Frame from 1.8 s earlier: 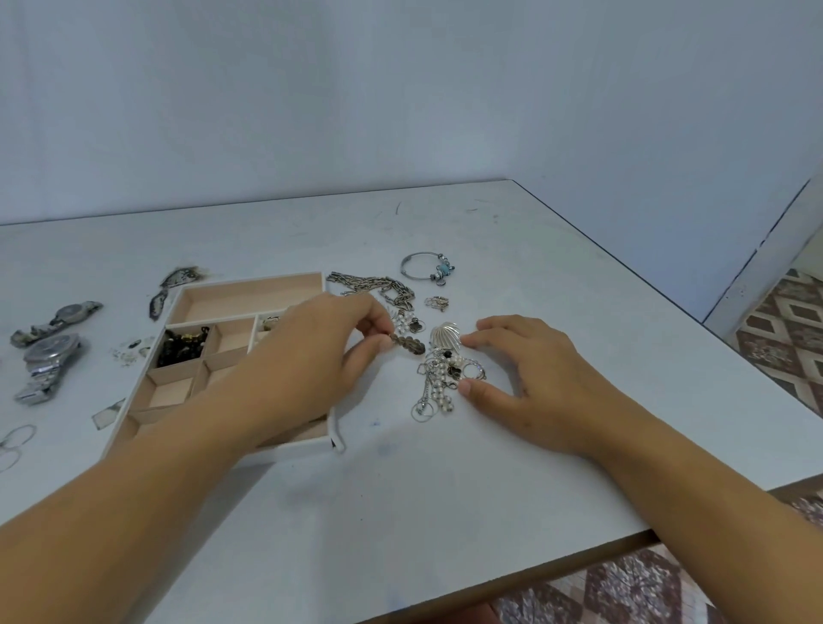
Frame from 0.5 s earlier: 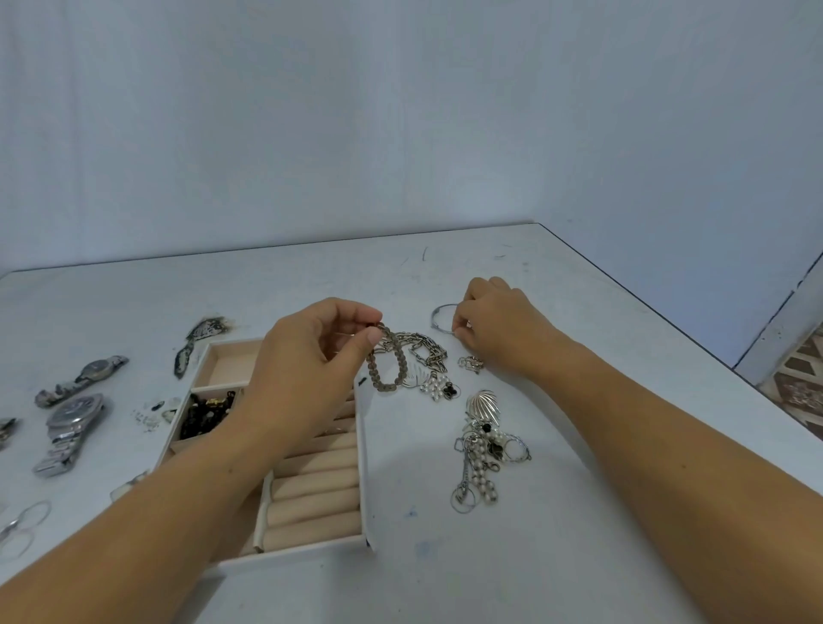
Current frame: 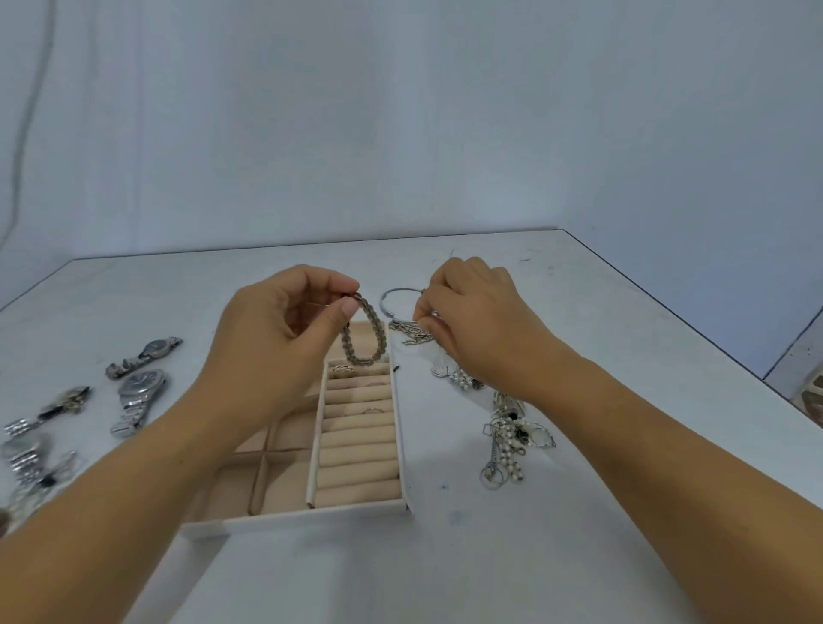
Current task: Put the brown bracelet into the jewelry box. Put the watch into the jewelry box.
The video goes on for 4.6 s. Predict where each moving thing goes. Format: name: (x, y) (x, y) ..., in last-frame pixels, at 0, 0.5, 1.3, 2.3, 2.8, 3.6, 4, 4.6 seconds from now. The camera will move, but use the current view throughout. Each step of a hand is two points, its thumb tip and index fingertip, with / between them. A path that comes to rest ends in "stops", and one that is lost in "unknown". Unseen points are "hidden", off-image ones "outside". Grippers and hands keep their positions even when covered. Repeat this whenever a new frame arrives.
brown chain bracelet: (364, 331) (278, 373) (288, 336) (307, 354) stops
silver bangle with blue charms: (401, 304) (319, 361) (324, 333) (323, 340) (318, 340) (327, 344) hidden hidden
left hand: (355, 300)/(361, 287) (248, 345)/(252, 334) (262, 312)/(263, 303) (256, 356)/(265, 336) (243, 395)/(262, 372) (239, 396)/(261, 368) (177, 369)/(187, 342) (106, 376)/(115, 362)
right hand: (428, 310)/(428, 318) (341, 370)/(347, 373) (338, 335)/(349, 341) (331, 339)/(341, 345) (321, 346)/(322, 345) (338, 344)/(304, 356) (241, 338)/(227, 326) (167, 348)/(156, 323)

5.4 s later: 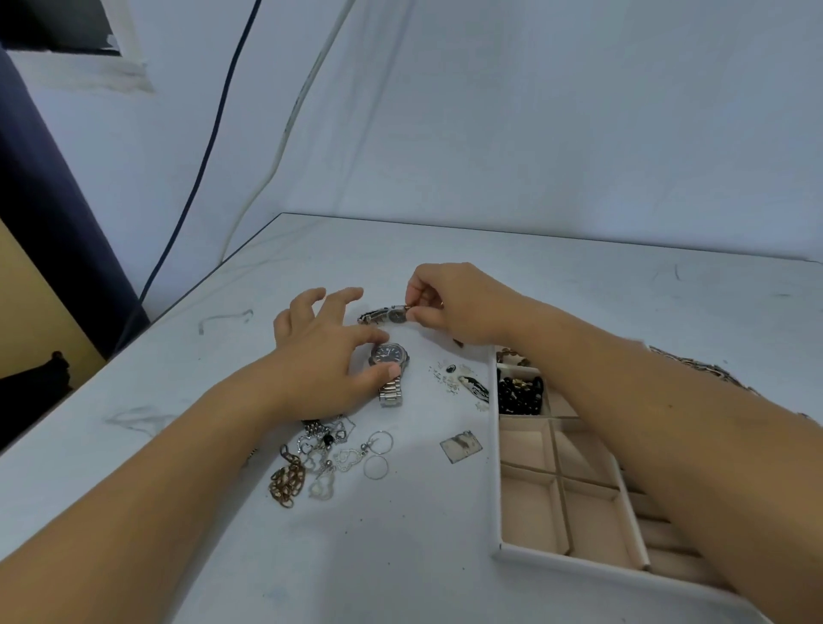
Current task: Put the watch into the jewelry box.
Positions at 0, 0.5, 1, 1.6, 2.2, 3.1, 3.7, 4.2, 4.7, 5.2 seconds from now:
large silver watch with dark dial: (390, 359) (396, 345) (515, 317) (552, 310) (521, 330) (520, 337) stops
small round silver watch: (391, 314) (469, 283) (684, 324) (694, 357) (675, 356) (661, 343) (610, 331) (579, 329) (556, 347) (561, 352)
left hand: (400, 367)/(397, 333) (411, 360)/(414, 320) (526, 338)/(538, 284) (547, 316)/(575, 281) (521, 320)/(531, 297) (496, 362)/(491, 326) (483, 430)/(487, 374) stops
right hand: (408, 311)/(408, 304) (481, 274)/(476, 263) (693, 316)/(683, 297) (706, 347)/(699, 331) (690, 349)/(680, 330) (680, 330)/(675, 311) (621, 312)/(613, 299) (579, 296)/(570, 291) (556, 320)/(548, 323) (552, 324)/(551, 333)

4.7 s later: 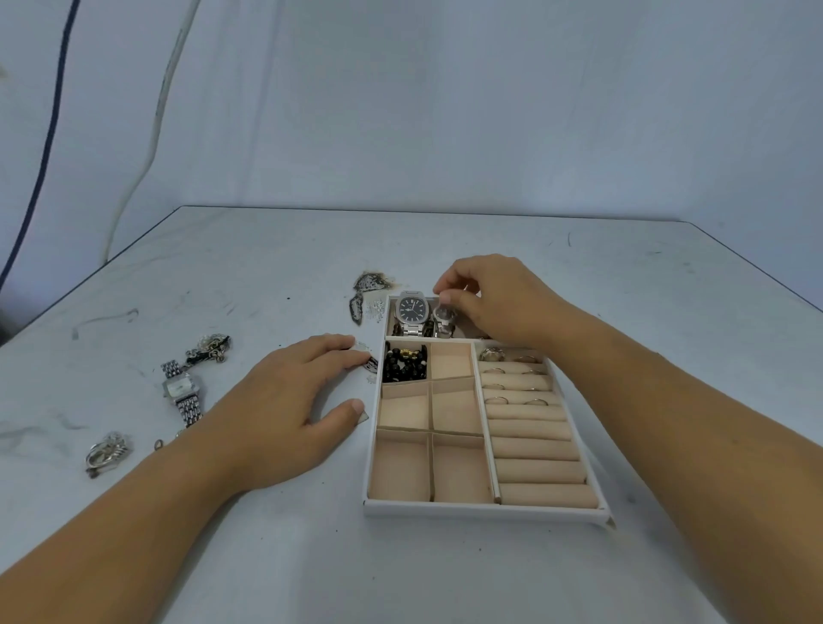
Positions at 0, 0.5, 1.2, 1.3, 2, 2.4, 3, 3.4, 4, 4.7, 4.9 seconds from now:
rectangular silver watch: (180, 389) (180, 389) (180, 389) (180, 389) (180, 389) (180, 389) (175, 383) (175, 385) (174, 384) (158, 373) (160, 374)
chain bracelet with black bar: (210, 347) (210, 347) (210, 347) (210, 347) (210, 347) (210, 347) (210, 347) (217, 348) (234, 343) (226, 341) (224, 342)
left hand: (359, 402)/(375, 349) (360, 402)/(374, 348) (360, 402)/(375, 349) (360, 402)/(374, 348) (245, 363)/(253, 321) (131, 386)/(144, 353) (179, 391)/(184, 362) (189, 390)/(169, 359) (185, 391)/(168, 356) (176, 378)/(170, 353) (161, 363)/(174, 340)
right hand: (442, 290)/(436, 294) (432, 293)/(437, 303) (426, 321)/(432, 301) (422, 322)/(426, 304) (357, 320)/(355, 308) (253, 335)/(251, 317) (202, 348)/(189, 323) (217, 352)/(226, 340) (266, 322)/(273, 322) (223, 343)/(241, 338) (224, 342)/(243, 339)

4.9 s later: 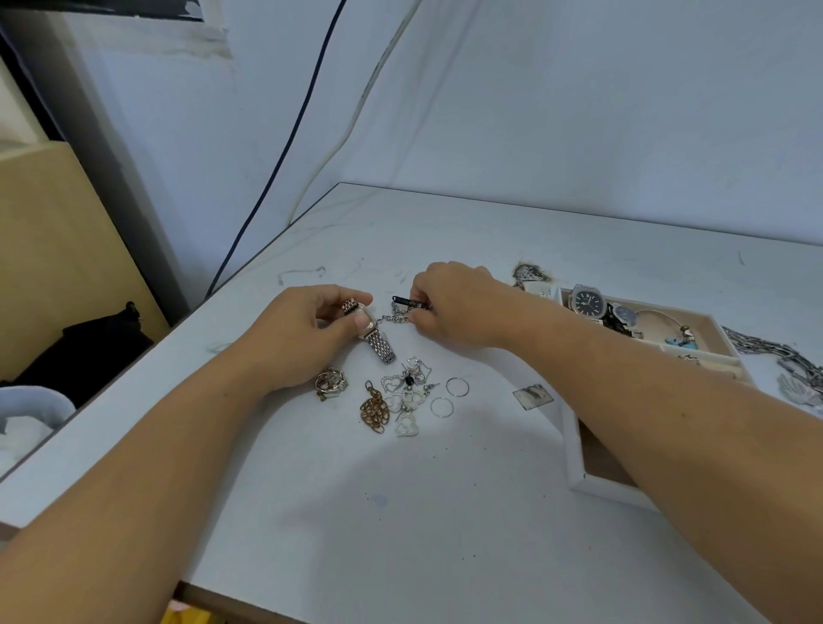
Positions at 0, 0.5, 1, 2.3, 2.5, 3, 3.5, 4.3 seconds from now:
rectangular silver watch: (365, 324) (360, 306) (369, 310) (683, 301) (693, 302) (699, 285) (684, 315) (654, 317)
chain bracelet with black bar: (405, 306) (402, 293) (406, 295) (768, 329) (769, 332) (793, 317) (788, 320) (775, 329)
left hand: (370, 314)/(378, 296) (366, 297)/(353, 279) (373, 297)/(363, 275) (693, 294)/(691, 271) (706, 293)/(699, 271) (711, 276)/(708, 254) (698, 304)/(700, 291) (659, 364)/(627, 312)
right hand: (411, 305)/(421, 306) (413, 294)/(410, 288) (415, 288)/(408, 284) (782, 331)/(763, 316) (780, 335)/(762, 318) (804, 323)/(789, 306) (798, 325)/(784, 308) (783, 333)/(767, 316)

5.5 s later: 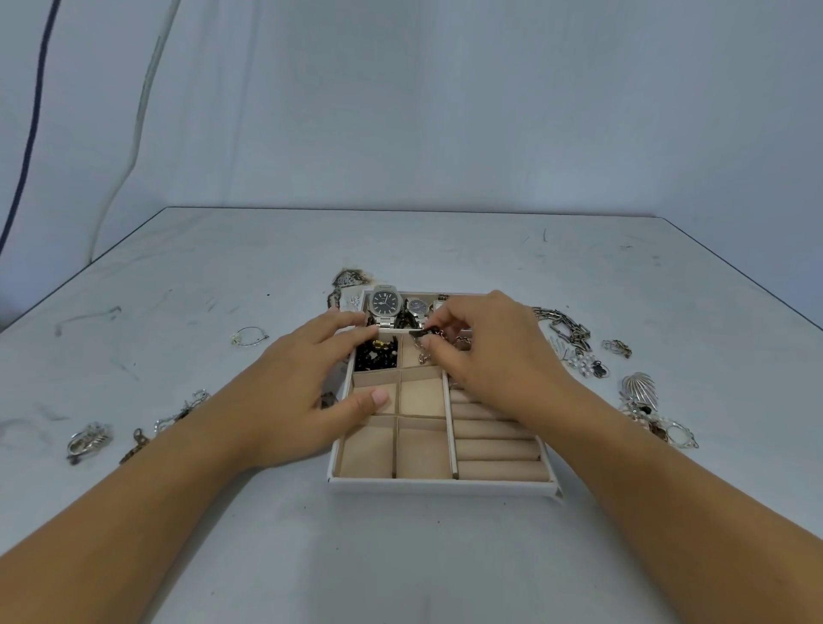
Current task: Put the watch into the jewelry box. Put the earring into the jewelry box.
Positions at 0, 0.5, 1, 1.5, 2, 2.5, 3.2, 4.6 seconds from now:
silver shell earring: hidden hidden hidden (575, 350) (578, 347) (581, 344) (572, 335) (388, 346)
small ornate metal earring: (616, 347) (616, 347) (616, 347) (616, 347) (616, 347) (614, 345) (615, 332) (433, 336)
left hand: (384, 387)/(384, 321) (386, 388)/(383, 321) (391, 386)/(386, 321) (540, 347)/(535, 304) (582, 348)/(581, 343) (573, 336)/(575, 341) (558, 334)/(564, 335) (373, 354)/(387, 352)
right hand: (423, 332)/(422, 329) (416, 333)/(407, 328) (455, 324)/(447, 322) (630, 316)/(620, 304) (640, 337)/(624, 328) (620, 340)/(608, 325) (624, 323)/(621, 333) (433, 320)/(429, 325)

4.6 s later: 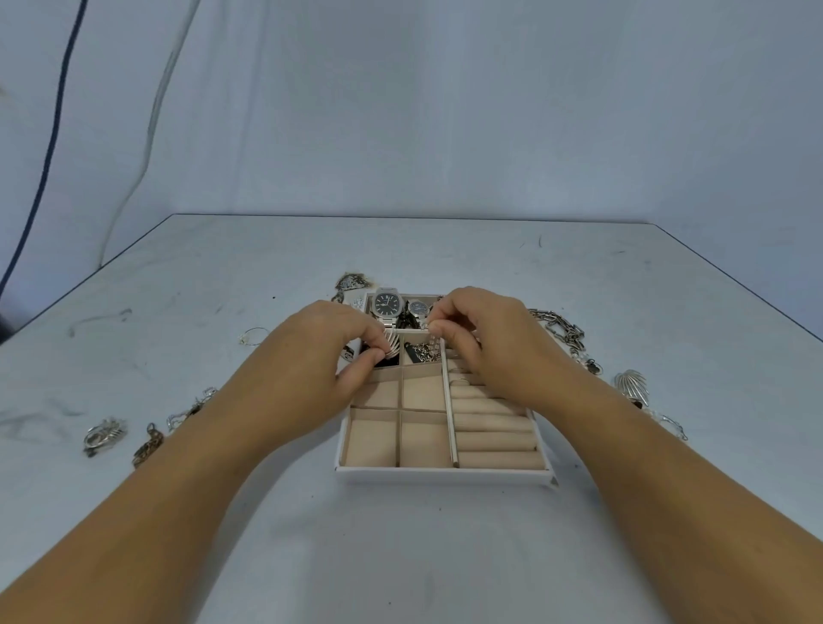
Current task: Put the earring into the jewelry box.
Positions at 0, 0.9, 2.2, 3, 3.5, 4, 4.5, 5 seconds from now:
silver shell earring: (391, 344) (420, 353) stops
silver shell earring: (630, 385) (630, 385) (630, 385) (636, 381) (659, 372) (663, 370) (601, 370) (450, 337)
silver beaded hoop earring: (673, 427) (673, 427) (673, 427) (673, 427) (684, 430) (654, 395) (523, 373) (390, 350)
left hand: (376, 352)/(390, 350) (410, 360)/(409, 309) (503, 386)/(496, 333) (654, 411)/(655, 400) (702, 424)/(691, 409) (655, 380)/(656, 383) (524, 356)/(531, 361) (385, 334)/(392, 339)
right hand: (433, 320)/(430, 324) (448, 315)/(444, 318) (579, 335)/(562, 323) (639, 375)/(641, 374) (662, 364)/(668, 364) (670, 376)/(671, 361) (613, 370)/(602, 362) (458, 340)/(452, 330)

